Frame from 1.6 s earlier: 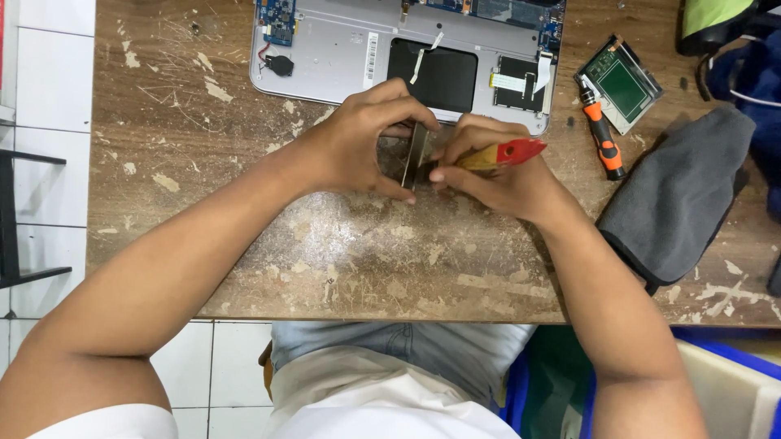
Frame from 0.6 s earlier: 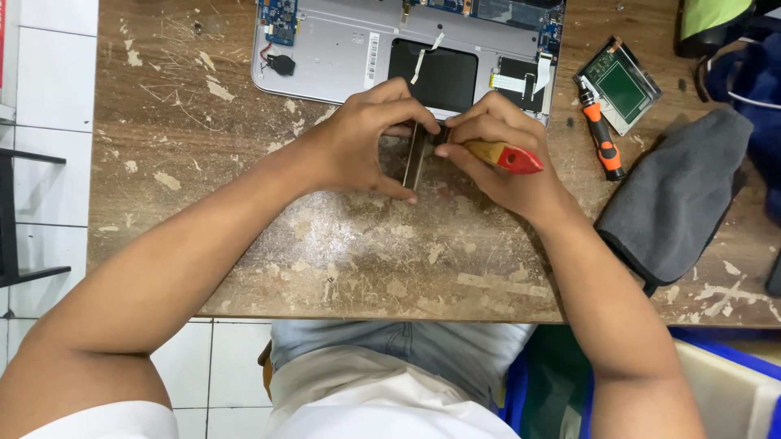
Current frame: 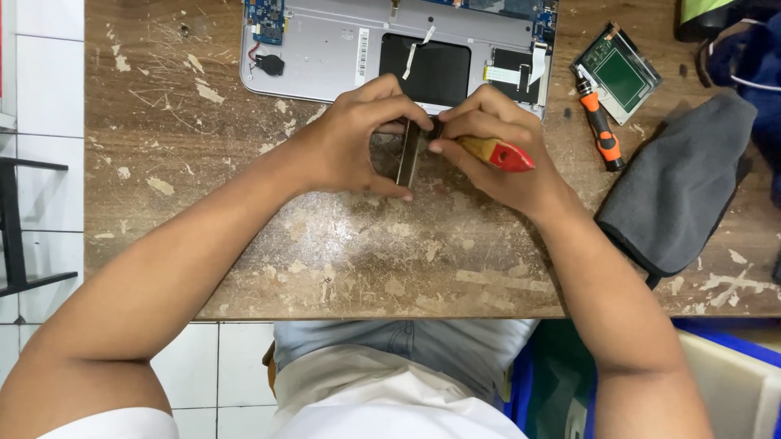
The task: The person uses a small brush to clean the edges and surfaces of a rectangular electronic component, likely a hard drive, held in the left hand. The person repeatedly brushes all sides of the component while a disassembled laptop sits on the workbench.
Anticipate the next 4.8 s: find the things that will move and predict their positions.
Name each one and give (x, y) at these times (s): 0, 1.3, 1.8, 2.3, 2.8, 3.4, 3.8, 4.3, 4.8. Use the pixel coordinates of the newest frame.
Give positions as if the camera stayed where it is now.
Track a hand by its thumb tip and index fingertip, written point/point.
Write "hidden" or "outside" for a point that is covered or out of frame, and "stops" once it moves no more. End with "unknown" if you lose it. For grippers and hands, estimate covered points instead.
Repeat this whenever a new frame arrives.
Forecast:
small wooden brush with red handle tip: (483, 149) (483, 152) (482, 150) (479, 161) (507, 150) (491, 150) (485, 143) (486, 137) (486, 132)
left hand: (406, 202)/(427, 129) (408, 201)/(429, 126) (408, 201)/(429, 126) (409, 200)/(433, 118) (414, 199)/(435, 109) (412, 199)/(437, 114) (411, 199)/(435, 117) stops
right hand: (433, 147)/(439, 136) (429, 157)/(433, 147) (430, 161)/(431, 150) (432, 145)/(446, 135) (464, 123)/(473, 125) (444, 133)/(452, 133) (435, 134)/(447, 131) (437, 128)/(445, 128) (438, 127)/(441, 112)

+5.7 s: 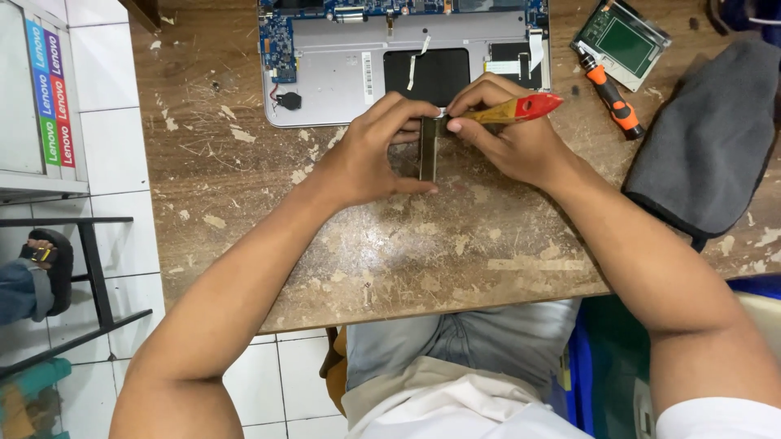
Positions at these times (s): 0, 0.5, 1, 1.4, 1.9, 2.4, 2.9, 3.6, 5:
small wooden brush with red handle tip: (500, 113) (502, 111) (503, 106) (498, 114) (497, 126) (491, 146) (487, 151) (487, 157) (502, 148)
right hand: (448, 123)/(452, 113) (453, 123)/(452, 109) (452, 117)/(451, 113) (447, 126)/(445, 127) (445, 129)/(448, 130) (439, 160)/(439, 164) (438, 160)/(434, 159) (440, 176)/(441, 179) (443, 156)/(453, 162)

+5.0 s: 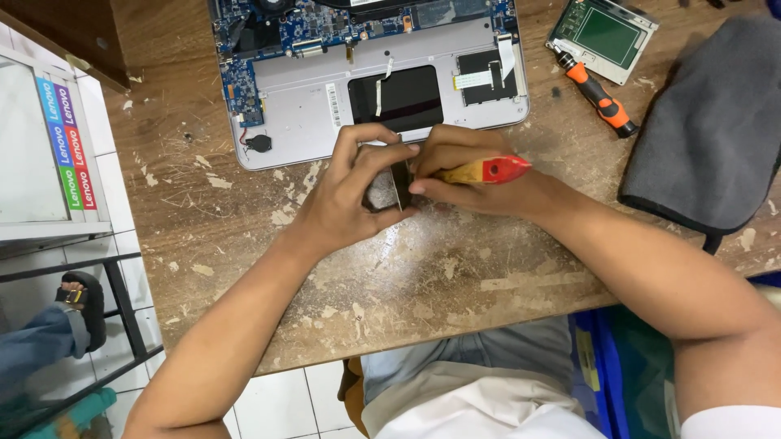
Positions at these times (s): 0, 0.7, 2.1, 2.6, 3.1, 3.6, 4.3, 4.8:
small wooden brush with red handle tip: (471, 172) (465, 167) (457, 163) (458, 171) (460, 164) (458, 165) (467, 153) (461, 170)
thin dark rectangular metal component: (402, 184) (396, 168) (400, 172) (401, 174) (400, 177) stops
left hand: (418, 202)/(416, 149) (367, 177)/(385, 108) (409, 201)/(412, 143) (407, 201)/(412, 149) (404, 202)/(408, 153) (401, 202)/(401, 157) (403, 205)/(403, 158) (401, 207)/(403, 165)
right hand: (411, 188)/(423, 192) (408, 181)/(414, 183) (410, 176)/(413, 179) (410, 196)/(413, 196) (408, 182)/(416, 184) (409, 174)/(412, 178) (409, 166)/(419, 176) (408, 188)/(428, 197)

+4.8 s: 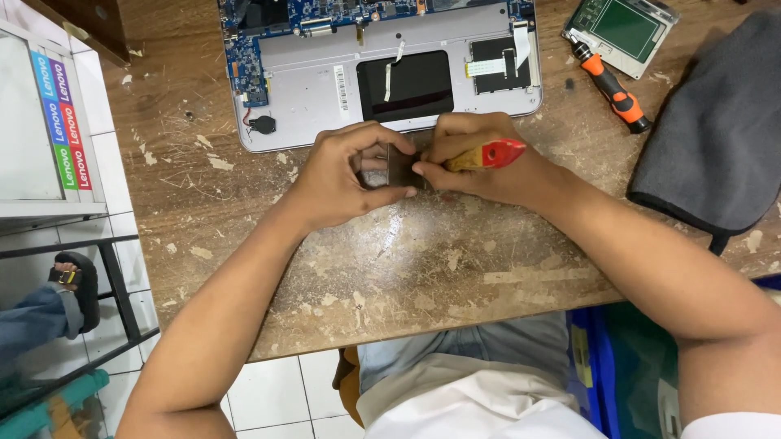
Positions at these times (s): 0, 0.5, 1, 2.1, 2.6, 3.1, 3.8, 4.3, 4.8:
small wooden brush with red handle tip: (472, 159) (467, 160) (515, 137) (504, 161) (483, 186) (477, 196) (472, 171) (473, 140) (460, 158)
thin dark rectangular metal component: (405, 168) (404, 166) (409, 172) (414, 172) (412, 173) (411, 171) (412, 168) (415, 174) (414, 183)
left hand: (408, 195)/(412, 152) (408, 192)/(412, 149) (413, 201)/(415, 159) (421, 203)/(426, 138) (415, 198)/(420, 137) (418, 196)/(423, 135) (419, 200)/(424, 139) (419, 206)/(425, 145) (420, 211)/(428, 168)
right hand: (417, 176)/(436, 185) (415, 173)/(431, 179) (447, 125)/(453, 141) (429, 161)/(437, 141) (425, 171)/(442, 175) (440, 183)/(447, 185) (422, 205)/(449, 183) (413, 194)/(450, 179) (414, 204)/(446, 180)

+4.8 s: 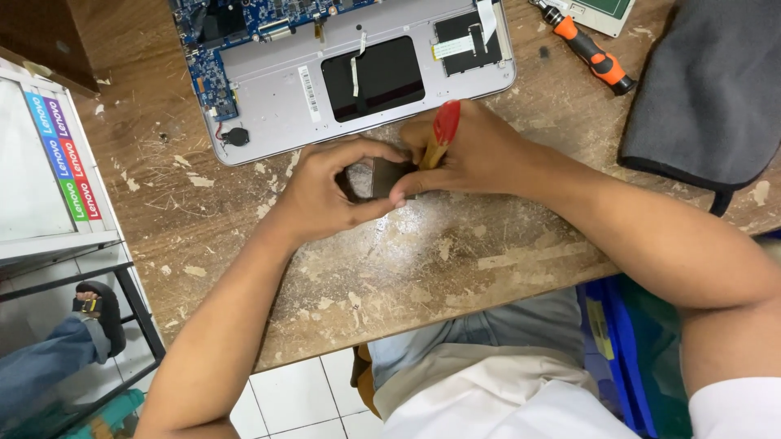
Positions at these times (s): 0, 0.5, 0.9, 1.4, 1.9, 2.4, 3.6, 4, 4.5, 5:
small wooden brush with red handle tip: (436, 146) (444, 141) (468, 117) (457, 127) (463, 127) (465, 125) (428, 165) (416, 185) (423, 149) (476, 126)
thin dark rectangular metal component: (392, 178) (394, 174) (387, 158) (389, 172) (379, 167) (389, 165) (396, 157) (392, 163) stops
left hand: (401, 205)/(403, 161) (399, 201)/(399, 158) (398, 176)/(392, 137) (411, 203)/(408, 142) (385, 190)/(401, 128) (399, 203)/(402, 117) (411, 202)/(396, 115) (401, 182)/(399, 116) (406, 208)/(399, 115) (405, 213)/(374, 88)
right hand: (393, 199)/(424, 170) (389, 169)/(447, 146) (400, 128)/(447, 128) (393, 150)/(435, 139) (394, 141)/(433, 134) (394, 134)/(430, 129) (377, 182)/(402, 164) (373, 213)/(418, 188) (380, 159)/(420, 146) (401, 115)/(444, 123)

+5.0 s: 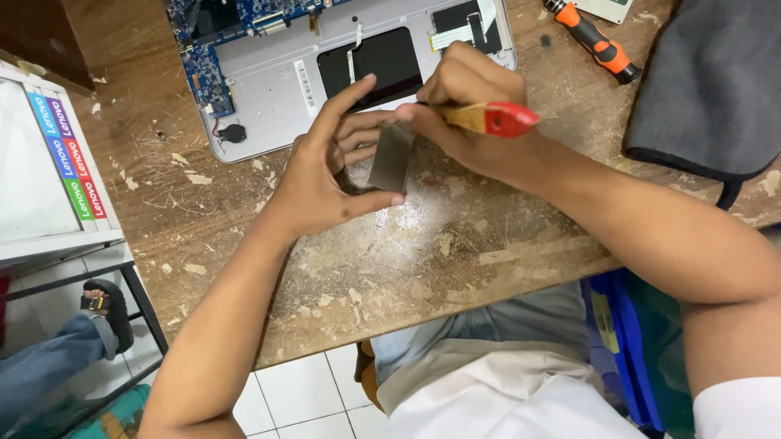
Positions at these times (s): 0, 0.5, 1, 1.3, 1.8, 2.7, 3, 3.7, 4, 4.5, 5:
small wooden brush with red handle tip: (473, 117) (442, 150) (435, 150) (449, 116) (467, 115) (468, 127) (454, 149) (433, 133) (431, 136) (431, 156) (430, 160)
thin dark rectangular metal component: (393, 157) (387, 169) (388, 173) (391, 175) (390, 158) (389, 157) (383, 147) (383, 150) (384, 160) (385, 168) (388, 172)
left hand: (402, 207)/(368, 80) (400, 204)/(367, 75) (398, 207)/(366, 76) (400, 219)/(376, 83) (411, 201)/(393, 117) (391, 170)/(386, 128) (389, 166)/(373, 115) (394, 176)/(371, 111) (398, 187)/(381, 121) (399, 192)/(384, 138) (399, 198)/(388, 145)
right hand: (396, 107)/(440, 114) (387, 169)/(411, 154) (390, 154)/(426, 155) (388, 148)/(425, 143) (390, 144)/(406, 127) (386, 150)/(399, 127) (390, 174)/(406, 148) (384, 178)/(412, 158) (379, 192)/(412, 163) (384, 216)/(408, 182) (392, 205)/(411, 170)

